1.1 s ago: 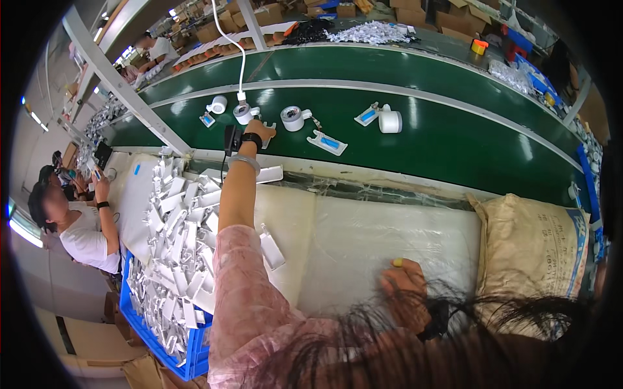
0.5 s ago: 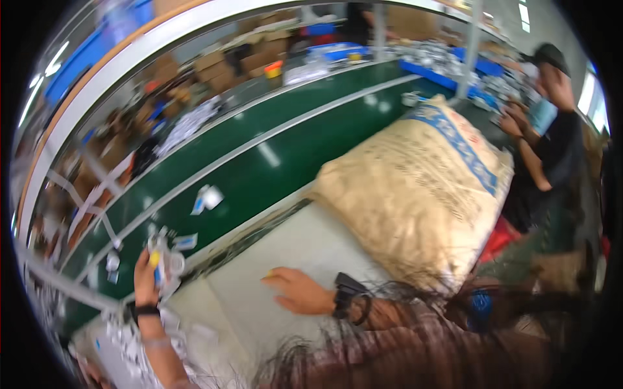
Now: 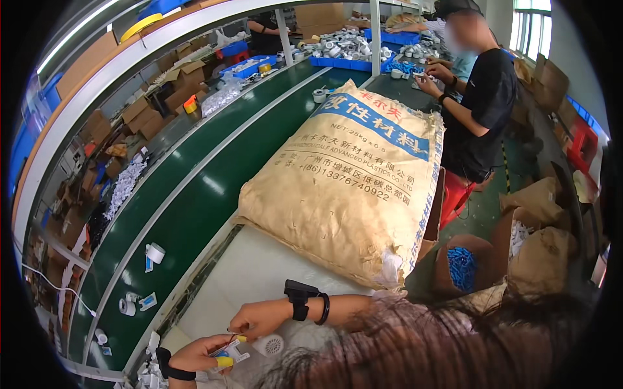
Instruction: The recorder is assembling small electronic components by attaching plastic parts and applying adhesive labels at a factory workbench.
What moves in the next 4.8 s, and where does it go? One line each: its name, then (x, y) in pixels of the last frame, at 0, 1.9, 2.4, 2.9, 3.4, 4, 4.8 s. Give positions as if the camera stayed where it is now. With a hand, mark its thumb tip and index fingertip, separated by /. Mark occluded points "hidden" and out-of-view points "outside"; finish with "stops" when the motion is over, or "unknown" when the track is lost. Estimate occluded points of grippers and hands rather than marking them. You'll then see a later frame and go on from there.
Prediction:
white mini fan with wired battery handle: (247, 349) (237, 320) (239, 321) (238, 324) (239, 324) (227, 330) (159, 285)
left hand: (229, 364)/(239, 341) (243, 334)/(238, 318) (244, 333)/(236, 319) (239, 333)/(235, 322) (237, 331)/(238, 323) (212, 329)/(228, 319) (149, 288)/(154, 286)
right hand: (249, 339)/(247, 337) (249, 322)/(241, 321) (250, 323)/(242, 322) (248, 322)/(241, 319) (245, 324)/(241, 323) (243, 322)/(228, 308) (253, 322)/(241, 318)

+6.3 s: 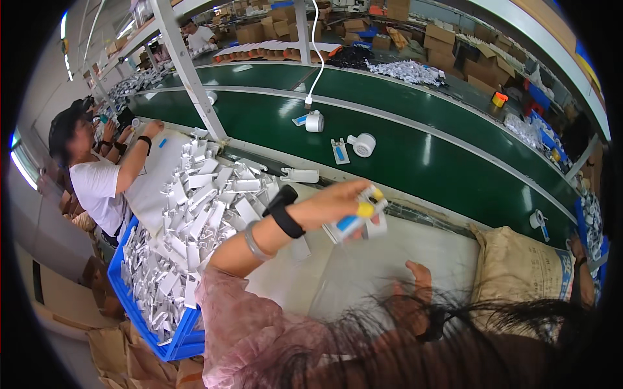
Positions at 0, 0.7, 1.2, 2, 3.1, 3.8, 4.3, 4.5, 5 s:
white mini fan with wired battery handle: (362, 216) (399, 285) (399, 278) (394, 276) (394, 279) (388, 276) (370, 265) stops
left hand: (371, 210)/(380, 198) (368, 284)/(390, 266) (384, 273)/(392, 267) (384, 290)/(394, 273) (387, 288)/(395, 274) (379, 270)/(388, 270) (360, 233)/(376, 243) (359, 234)/(375, 244) (362, 234)/(377, 249)
right hand: (396, 288)/(405, 269) (393, 305)/(395, 291) (407, 284)/(409, 278) (395, 287)/(399, 283) (398, 287)/(399, 283) (394, 288)/(399, 277) (385, 291)/(401, 260) stops

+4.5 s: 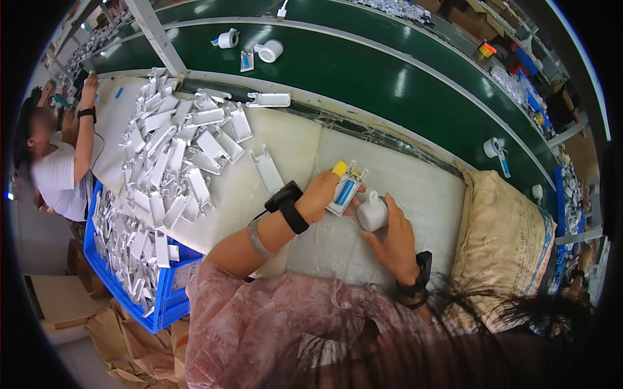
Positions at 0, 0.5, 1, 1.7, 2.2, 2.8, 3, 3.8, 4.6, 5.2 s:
white mini fan with wired battery handle: (359, 201) (361, 203) (361, 204) (348, 202) (324, 184) (310, 69) (300, 60) stops
white mini fan with wired battery handle: (497, 154) (497, 154) (497, 154) (497, 154) (497, 154) (497, 154) (497, 154) (529, 167) (454, 236) (401, 264)
left hand: (340, 167)/(358, 178) (345, 166)/(361, 184) (346, 175)/(359, 181) (345, 175)/(353, 178) (329, 155)/(342, 168) (319, 65)/(309, 63) (371, 90)/(368, 78) (439, 124)/(439, 104) (362, 230)/(379, 193) (367, 221)/(381, 192)
right hand: (365, 237)/(388, 195) (366, 235)/(392, 194) (369, 236)/(391, 196) (371, 232)/(388, 195) (372, 225)/(396, 195) (358, 230)/(371, 204) (363, 231)/(371, 216) (360, 225)/(362, 217) (396, 205)/(394, 207) (378, 229)/(364, 227)

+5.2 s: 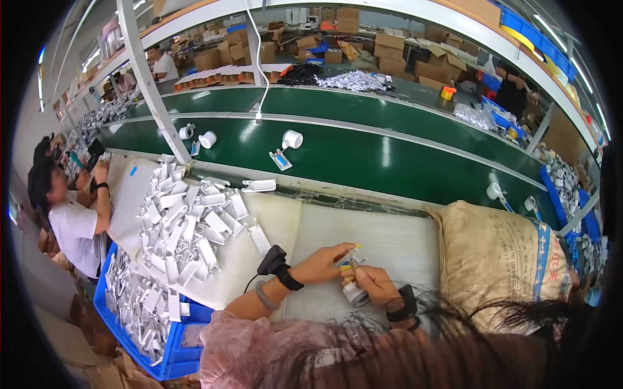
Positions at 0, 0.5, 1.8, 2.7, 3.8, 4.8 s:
white mini fan with wired battery handle: (352, 278) (356, 264) (354, 262) (350, 267) (336, 255) (356, 271)
white plastic handle shell: hidden hidden hidden hidden (433, 122) (517, 387)
left hand: (349, 272)/(357, 246) (345, 266)/(351, 252) (338, 261)/(348, 250) (338, 250)/(347, 248) (331, 270)/(339, 261) (328, 241)/(333, 246)
right hand: (356, 274)/(345, 276) (362, 275)/(361, 269) (360, 270)/(362, 262) (420, 153)/(417, 154) (435, 119)/(429, 121) outside/(515, 386)

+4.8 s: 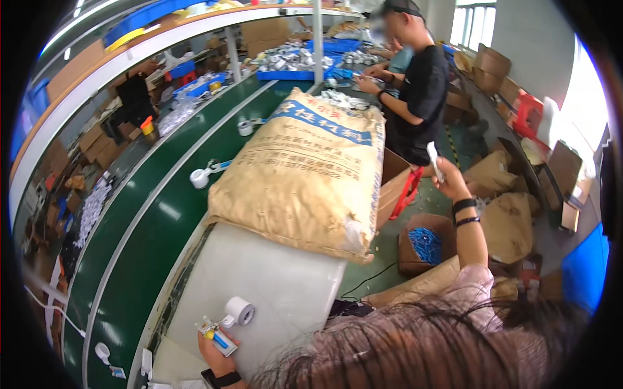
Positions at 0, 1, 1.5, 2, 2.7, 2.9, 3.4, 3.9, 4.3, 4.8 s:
white mini fan with wired battery handle: (229, 325) (229, 328) (231, 331) (173, 363) (161, 347) (167, 351) (165, 352) (168, 353) stops
left hand: (207, 329)/(213, 326) (189, 334)/(197, 330) (200, 336)/(206, 330) (211, 334)/(211, 324) (215, 334)/(213, 323) (219, 334)/(216, 323) (223, 336)/(215, 324) (227, 338)/(216, 325) (228, 337)/(214, 326) (233, 333)/(213, 324)
right hand: (438, 160)/(432, 163) (426, 256)/(424, 259) (346, 307)/(352, 310) (230, 328)/(218, 324) (227, 318)/(218, 315) (229, 318)/(219, 316) (228, 322)/(221, 322) stops

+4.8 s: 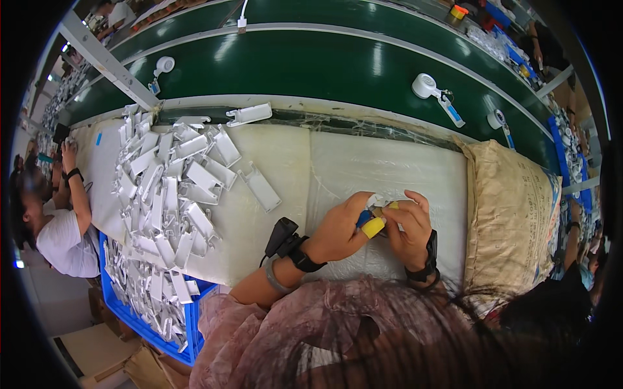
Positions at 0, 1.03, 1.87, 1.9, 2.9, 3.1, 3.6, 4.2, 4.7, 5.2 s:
white mini fan with wired battery handle: (378, 212) (454, 229) (557, 185) stops
white mini fan with wired battery handle: (435, 96) (435, 96) (435, 96) (435, 96) (404, 100) (407, 135) (385, 199) (374, 240) (388, 218) (401, 211)
left hand: (371, 224)/(372, 197) (346, 190)/(357, 187) (337, 50)/(330, 45) (358, 62)/(350, 61) (397, 112)/(397, 109) (390, 132)/(384, 141) (339, 216)/(352, 204) (328, 232)/(345, 221) (336, 199)/(341, 185) (359, 196)/(360, 189)
right hand: (384, 216)/(386, 211) (388, 208)/(396, 199) (383, 206)/(387, 195) (383, 207)/(387, 196) (410, 189)/(422, 175) (415, 187)/(437, 167) (359, 214)/(366, 192) (366, 226)/(362, 216) (372, 233)/(369, 228) (385, 216)/(393, 210)

